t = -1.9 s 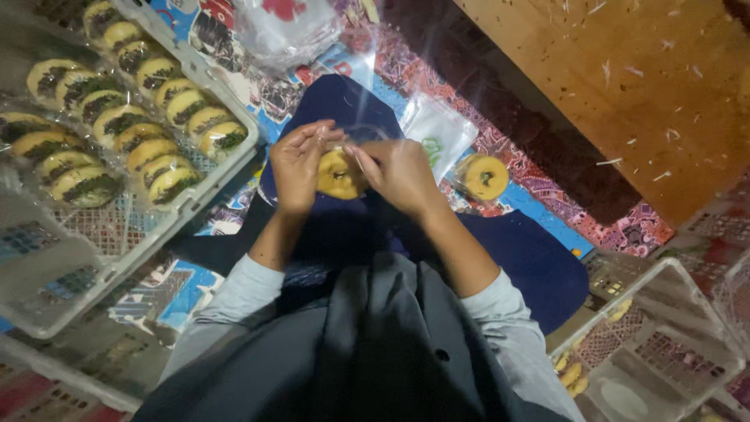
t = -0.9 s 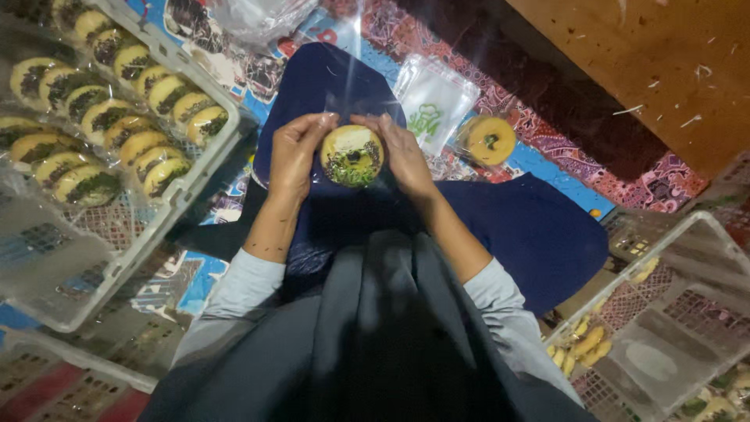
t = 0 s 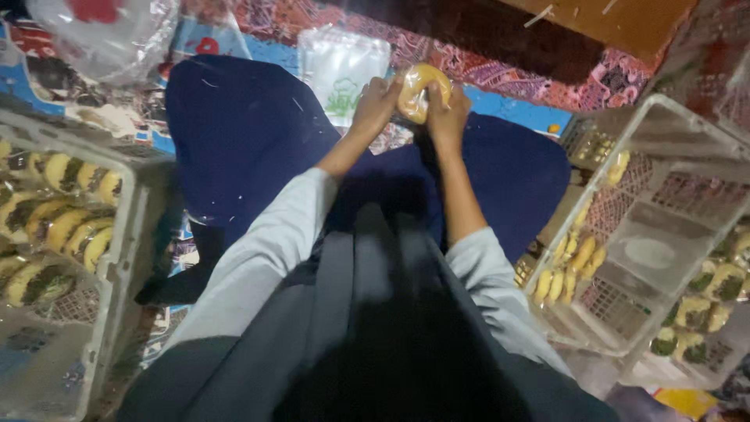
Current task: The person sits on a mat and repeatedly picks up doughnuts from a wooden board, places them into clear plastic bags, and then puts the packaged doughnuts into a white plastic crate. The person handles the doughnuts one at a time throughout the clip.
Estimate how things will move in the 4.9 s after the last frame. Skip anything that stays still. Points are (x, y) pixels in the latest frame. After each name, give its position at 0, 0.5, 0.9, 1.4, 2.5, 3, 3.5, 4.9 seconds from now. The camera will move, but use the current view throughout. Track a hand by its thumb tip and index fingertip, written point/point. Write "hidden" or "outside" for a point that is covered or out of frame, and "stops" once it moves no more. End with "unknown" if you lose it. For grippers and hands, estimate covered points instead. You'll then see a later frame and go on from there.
bagged doughnut: (423, 91) (427, 98) (618, 178) (636, 216) (625, 225) stops
stack of bagged doughnuts: (420, 108) (423, 116) (598, 171) (616, 213) (605, 220) stops
chocolate sprinkle doughnut: hidden hidden hidden hidden hidden hidden outside (198, 207)
clear plastic bag with green logo: hidden hidden hidden (339, 93) (394, 75) outside outside (268, 110)
left hand: (398, 83)/(384, 88) (394, 98)/(391, 94) (460, 142)/(447, 165) (322, 72)/(324, 65) (398, 24)/outside outside outside (227, 120)/(228, 109)
right hand: (429, 87)/(441, 89) (442, 93)/(430, 84) (630, 197)/(615, 184) (623, 222)/(635, 219) (459, 61)/(479, 19) (412, 9)/outside outside (280, 120)/(280, 97)

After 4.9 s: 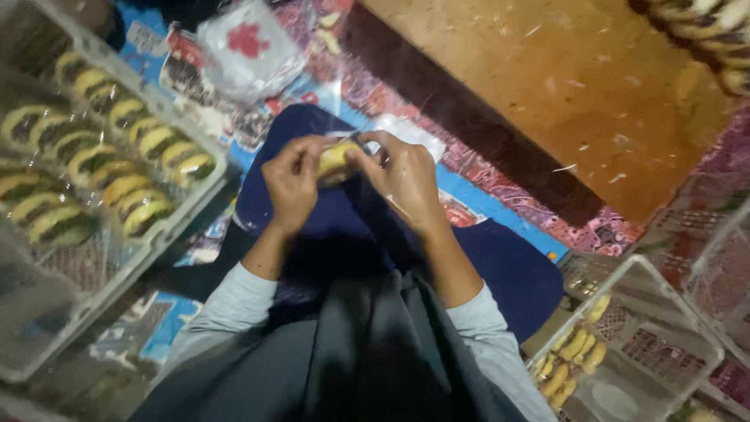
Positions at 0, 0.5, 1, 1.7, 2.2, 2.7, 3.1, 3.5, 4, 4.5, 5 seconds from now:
chocolate sprinkle doughnut: (337, 162) (298, 206) (318, 178) (314, 178) (445, 192) stops
chocolate sprinkle doughnut: hidden hidden hidden hidden hidden hidden hidden hidden hidden outside (478, 53)
clear plastic bag with green logo: (340, 157) (306, 194) (323, 175) (314, 178) (444, 193) (439, 196) stops
clear plastic bag with green logo: hidden hidden hidden hidden (402, 168) (402, 175) (408, 174) (419, 171) (481, 128) (418, 18) (393, 11)
left hand: (322, 146)/(327, 140) (288, 170)/(296, 167) (291, 178)/(295, 160) (289, 179)/(283, 195) (402, 154)/(408, 142) (402, 147)/(396, 114) (407, 140)/(408, 138) (413, 145)/(419, 133) (455, 149)/(459, 134) (415, 2)/outside outside
right hand: (357, 161)/(362, 147) (301, 186)/(288, 166) (337, 205)/(337, 174) (348, 179)/(354, 192) (459, 186)/(465, 186) (416, 153)/(418, 153) (435, 162)/(434, 161) (436, 160)/(436, 158) (455, 146)/(469, 108) outside (468, 66)/(504, 20)

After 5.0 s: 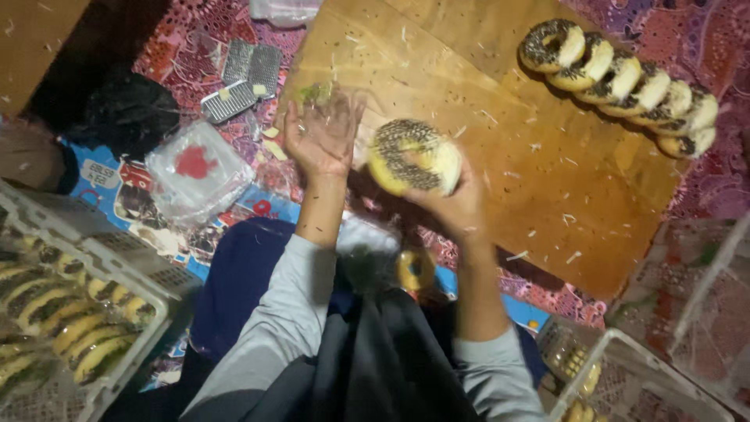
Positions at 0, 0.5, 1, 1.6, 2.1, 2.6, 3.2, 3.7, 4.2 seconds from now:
chocolate sprinkle doughnut: (414, 159) (378, 166) (247, 341) (240, 337) (266, 310) (319, 273) (403, 271) hidden hidden
clear plastic bag with green logo: (326, 117) (373, 174) (250, 332) (239, 327) (265, 308) (319, 273) (403, 272) hidden hidden
clear plastic bag with green logo: hidden hidden hidden hidden hidden hidden (366, 254) (359, 270) (404, 228)
left hand: (293, 105)/(315, 88) (379, 248)/(346, 182) (228, 312)/(235, 306) (220, 333)/(222, 317) (229, 308)/(233, 306) (291, 297)/(292, 295) (356, 238)/(364, 231) (357, 238)/(341, 204) (397, 261)/(380, 214)
right hand: (405, 175)/(435, 123) (364, 205)/(407, 160) (246, 338)/(253, 334) (294, 313)/(294, 278) (289, 293)/(282, 293) (350, 272)/(352, 267) (409, 237)/(415, 229) (378, 249)/(375, 238) (397, 246)/(415, 212)

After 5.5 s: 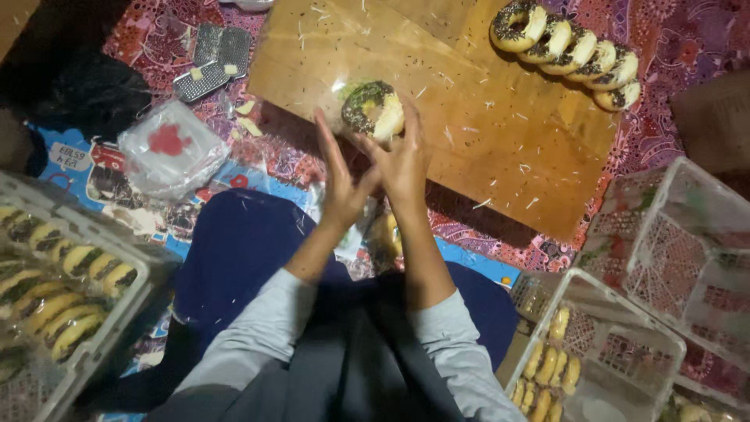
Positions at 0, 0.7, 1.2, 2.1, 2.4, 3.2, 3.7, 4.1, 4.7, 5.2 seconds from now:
chocolate sprinkle doughnut: (385, 243) (385, 243) (385, 243) (385, 243) (385, 243) (411, 229) (612, 349) (594, 332) (581, 322) (581, 322)
chocolate sprinkle doughnut: (391, 232) (391, 232) (391, 232) (391, 232) (391, 232) (411, 235) (628, 355) (611, 337) (589, 333) (589, 333)
chocolate sprinkle doughnut: (373, 111) (249, 285) (249, 269) (267, 267) (331, 257) (406, 243) (640, 362) (623, 345) (605, 341) (605, 341)
clear plastic bag with green logo: (366, 114) (231, 284) (230, 271) (257, 268) (327, 258) (413, 243) (647, 363) hidden hidden hidden
left hand: (374, 169)/(342, 123) (221, 257)/(226, 247) (212, 261)/(221, 251) (230, 274)/(224, 290) (303, 262)/(298, 265) (397, 248)/(395, 243) (341, 207)/(342, 201) (337, 208)/(335, 208) (552, 295)/(557, 290) (553, 296)/(552, 287)
right hand: (364, 143)/(399, 101) (231, 276)/(225, 267) (314, 231)/(314, 217) (297, 265)/(299, 272) (348, 250)/(351, 250) (432, 248)/(436, 231) (615, 346)/(670, 363) (597, 330)/(636, 332) (588, 317)/(609, 309) (596, 318)/(605, 305)

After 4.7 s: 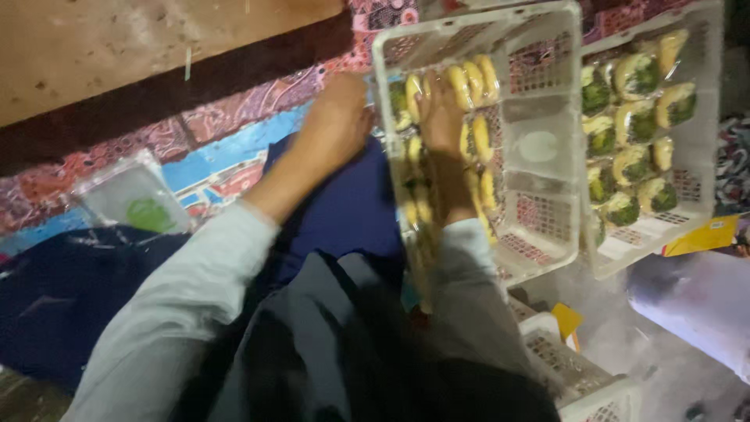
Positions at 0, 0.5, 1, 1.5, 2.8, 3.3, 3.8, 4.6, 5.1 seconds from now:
chocolate sprinkle doughnut: hidden hidden hidden hidden hidden outside outside outside (4, 197)
clear plastic bag with green logo: (134, 197) (134, 197) (134, 197) (156, 186) (112, 139) (44, 35) outside (11, 30) (58, 180)
left hand: (352, 115)/(351, 106) (395, 98)/(392, 88) (403, 90)/(408, 78) (122, 189)/(119, 187) (75, 152)/(50, 143) outside outside (44, 82)/outside (39, 223)/(12, 206)
right hand: (421, 97)/(432, 72) (428, 92)/(429, 70) (452, 83)/(439, 66) (466, 73)/(468, 73) (79, 148)/(45, 124) outside outside outside (45, 188)/(32, 153)

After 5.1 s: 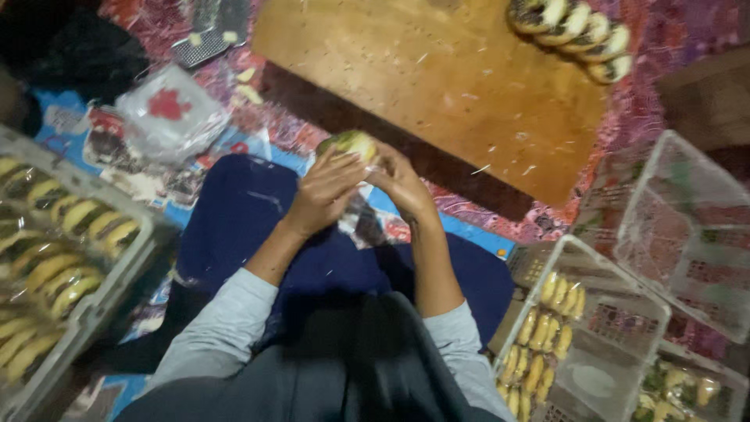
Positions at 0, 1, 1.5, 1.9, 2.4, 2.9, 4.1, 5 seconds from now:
chocolate sprinkle doughnut: (347, 152) (269, 214) (264, 201) (330, 204) hidden hidden (383, 205) (383, 205)
chocolate sprinkle doughnut: (537, 12) hidden hidden hidden hidden hidden (394, 59) (226, 226)
clear plastic bag with green logo: (349, 157) (266, 206) (265, 199) (330, 204) hidden hidden (383, 205) (383, 205)
clear plastic bag with green logo: hidden hidden hidden hidden (346, 191) (372, 136) (380, 57) (243, 215)
left hand: (359, 184)/(364, 166) (233, 216)/(224, 200) (230, 205)/(233, 215) (305, 204)/(303, 203) (349, 187)/(349, 182) (368, 142)/(368, 131) (343, 47)/(367, 31) (244, 233)/(235, 214)
right hand: (362, 163)/(366, 139) (283, 232)/(279, 206) (302, 190)/(297, 195) (350, 200)/(354, 195) (375, 177)/(390, 169) (381, 151)/(384, 131) (381, 95)/(421, 53) (245, 212)/(252, 215)

